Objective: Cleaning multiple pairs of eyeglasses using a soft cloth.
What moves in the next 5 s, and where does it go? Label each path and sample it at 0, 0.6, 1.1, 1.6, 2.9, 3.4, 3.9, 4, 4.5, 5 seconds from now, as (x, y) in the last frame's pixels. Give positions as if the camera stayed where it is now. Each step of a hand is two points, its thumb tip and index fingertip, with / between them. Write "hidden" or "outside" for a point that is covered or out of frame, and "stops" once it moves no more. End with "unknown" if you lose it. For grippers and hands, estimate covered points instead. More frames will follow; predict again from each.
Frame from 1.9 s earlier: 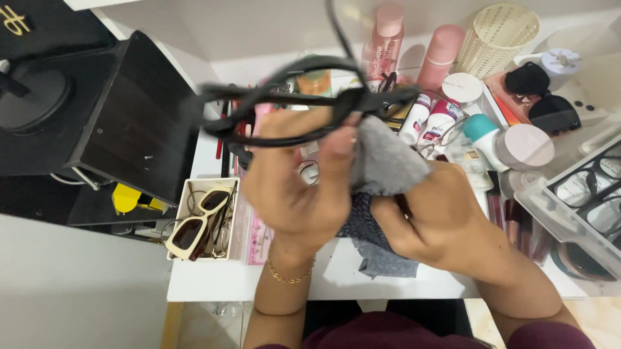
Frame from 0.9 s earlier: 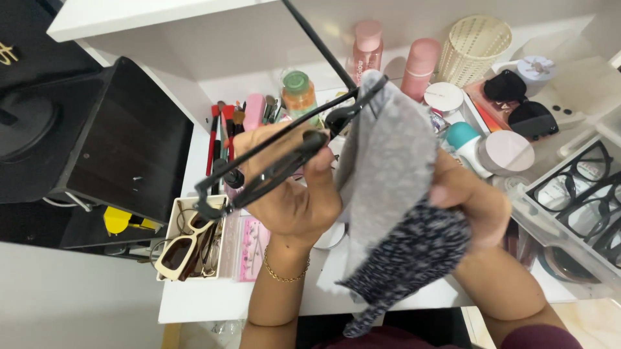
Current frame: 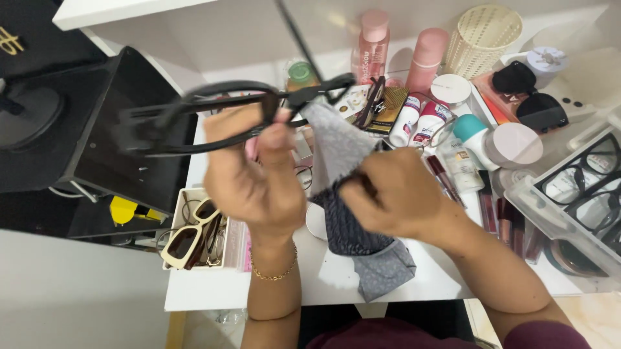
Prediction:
black-framed eyeglasses: (277, 102) (291, 89) (279, 92) (314, 77) (382, 109) (376, 100) (413, 135) (414, 139) (422, 148) (420, 147)
navy and grey floral cloth: (349, 199) (357, 183) (342, 203) (374, 191) (376, 191) (383, 167) (419, 179) (422, 179) (441, 183) (450, 183)
left hand: (281, 122)/(278, 108) (293, 100)/(286, 100) (286, 105)/(280, 106) (317, 96)/(306, 94) (374, 124)/(359, 117) (368, 117)/(354, 110) (387, 133)/(382, 122) (395, 140)/(389, 127) (412, 150)/(399, 139) (414, 155)/(397, 148)
right hand: (350, 185)/(369, 191) (355, 136)/(366, 140) (336, 172)/(347, 171) (402, 192)/(391, 160) (382, 118)/(401, 126) (433, 104)/(435, 109) (419, 144)/(422, 131) (420, 141)/(432, 128) (428, 128)/(460, 121) (439, 120)/(472, 104)

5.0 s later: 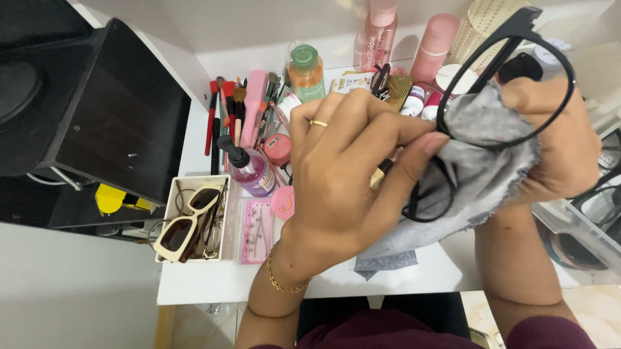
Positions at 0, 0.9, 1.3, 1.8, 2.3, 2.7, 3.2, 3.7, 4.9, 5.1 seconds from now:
black-framed eyeglasses: (451, 134) (446, 153) (439, 142) (418, 145) (422, 124) (440, 132) (418, 123) (410, 151) (451, 155) (452, 155)
navy and grey floral cloth: (471, 174) (450, 201) (453, 200) (465, 200) (472, 183) (459, 189) (447, 191) (465, 200) (453, 191) (453, 193)
left hand: (443, 143)/(424, 135) (442, 171)/(422, 156) (432, 155)/(414, 140) (403, 165)/(395, 137) (418, 133)/(401, 118) (432, 155)/(412, 136) (402, 125)/(388, 115) (401, 156)/(391, 141) (447, 172)/(418, 158) (451, 167)/(424, 157)
right hand: (463, 106)/(500, 89) (474, 143)/(482, 150) (486, 146)/(491, 153) (542, 107)/(486, 130) (482, 123)/(464, 119) (447, 125)/(457, 114) (443, 119)/(448, 129) (495, 113)/(470, 93) (506, 72)/(460, 39) (487, 118)/(482, 76)

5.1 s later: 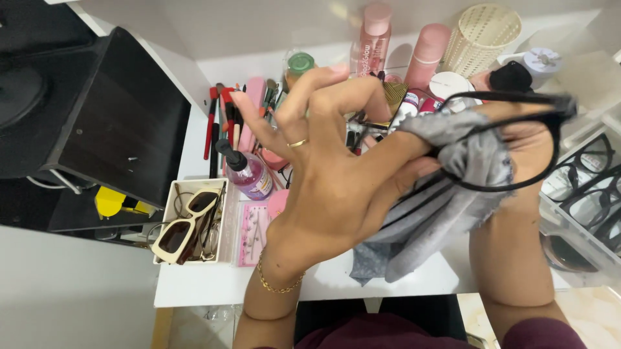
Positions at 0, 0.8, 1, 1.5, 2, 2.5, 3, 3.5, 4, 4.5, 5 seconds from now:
black-framed eyeglasses: (441, 155) (445, 155) (449, 161) (421, 147) (429, 156) (406, 139) (395, 146) (410, 179) (375, 164) (458, 203) (475, 201)
navy and grey floral cloth: (446, 194) (447, 181) (464, 149) (420, 180) (434, 170) (436, 153) (471, 155) (490, 120) (455, 121) (380, 138) (420, 111)
left hand: (440, 167)/(415, 158) (441, 166)/(421, 152) (435, 163)/(423, 152) (405, 146)/(387, 145) (419, 158)/(405, 152) (390, 132)/(383, 128) (374, 142)/(385, 140) (358, 166)/(402, 179) (370, 150)/(374, 156) (430, 161)/(442, 210) (460, 177)/(470, 200)
right hand: (477, 121)/(471, 81) (481, 94)/(467, 64) (497, 91)/(470, 84) (439, 108)/(417, 98) (440, 116)/(423, 114) (444, 100)/(423, 87) (557, 70)/(467, 33) (566, 87)/(511, 39) (539, 36)/(492, 35) (431, 88)/(393, 71) (428, 75)/(416, 34)

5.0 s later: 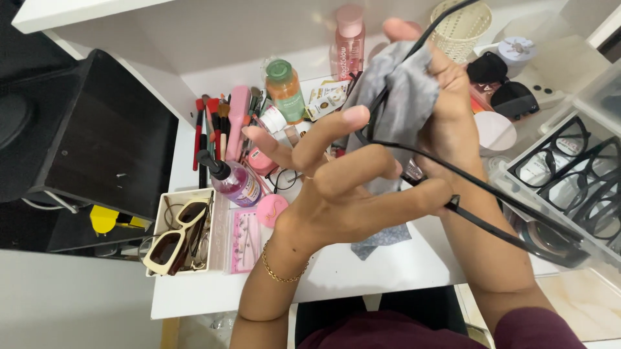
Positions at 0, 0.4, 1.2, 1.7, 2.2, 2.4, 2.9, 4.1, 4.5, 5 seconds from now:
black-framed eyeglasses: (451, 199) (459, 207) (449, 220) (461, 212) (464, 216) (459, 223) (447, 201) (412, 162) (379, 110) (397, 107)
navy and grey floral cloth: (398, 111) (423, 92) (388, 128) (420, 105) (445, 98) (445, 106) (367, 136) (394, 171) stops
left hand: (436, 176)/(446, 199) (454, 203)/(462, 205) (424, 175)/(434, 219) (426, 176)/(451, 217) (422, 184)/(457, 213) (423, 195)/(444, 222) (390, 150)/(439, 192) (392, 149)/(353, 141) (380, 131)/(362, 115) (395, 111)/(386, 115)
right hand: (402, 76)/(389, 36) (463, 31)/(431, 29) (404, 60)/(361, 41) (435, 58)/outside (490, 17)/(475, 27) (493, 8)/(457, 26) (372, 121)/(344, 64) (379, 142)/(363, 131) (379, 101)/(362, 78) (390, 154)/(384, 106)

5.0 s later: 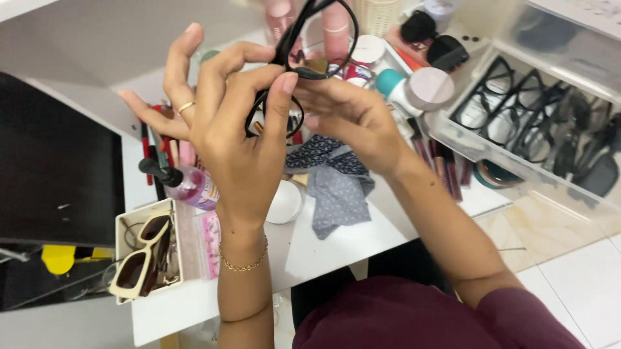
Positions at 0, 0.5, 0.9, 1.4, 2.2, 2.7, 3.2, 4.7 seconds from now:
black-framed eyeglasses: (296, 73) (467, 96) (542, 116) (558, 99) (545, 102) (544, 106) hidden hidden
navy and grey floral cloth: (335, 179) (335, 179) (335, 179) (335, 179) (335, 179) (335, 179) (335, 179) (390, 151)
left hand: (295, 76)/(290, 84) (475, 84)/(452, 92) (565, 82)/(534, 89) (570, 76)/(543, 77) (568, 86)/(533, 81) (556, 90)/(524, 87) (476, 130)/(462, 101) (301, 76)/(291, 79)
right hand: (316, 124)/(299, 77) (445, 182)/(424, 112) (598, 197)/(544, 123) outside/(561, 120) (588, 163)/(533, 115) (571, 164)/(524, 119) (495, 159)/(456, 122) (413, 144)/(412, 122)

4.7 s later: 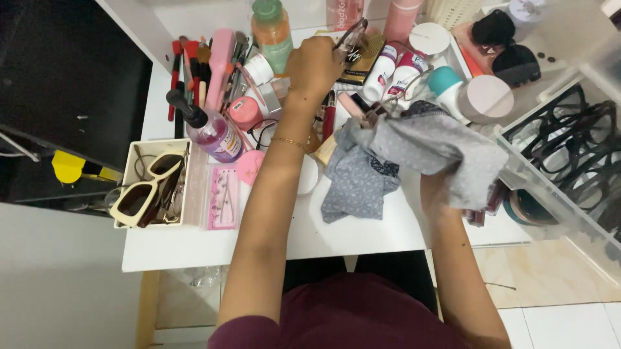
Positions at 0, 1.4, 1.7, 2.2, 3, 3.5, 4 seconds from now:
navy and grey floral cloth: (412, 155) (377, 23) (363, 28) (399, 29) (417, 29) (432, 32) (448, 95)
purple-framed eyeglasses: (349, 41) (303, 11) (302, 15) (318, 12) (326, 4) (353, 11) (399, 78)
left hand: (341, 52)/(331, 53) outside outside outside outside outside (348, 63)/(360, 71)
right hand: (439, 154)/(445, 131) outside outside outside outside outside outside/(445, 0)

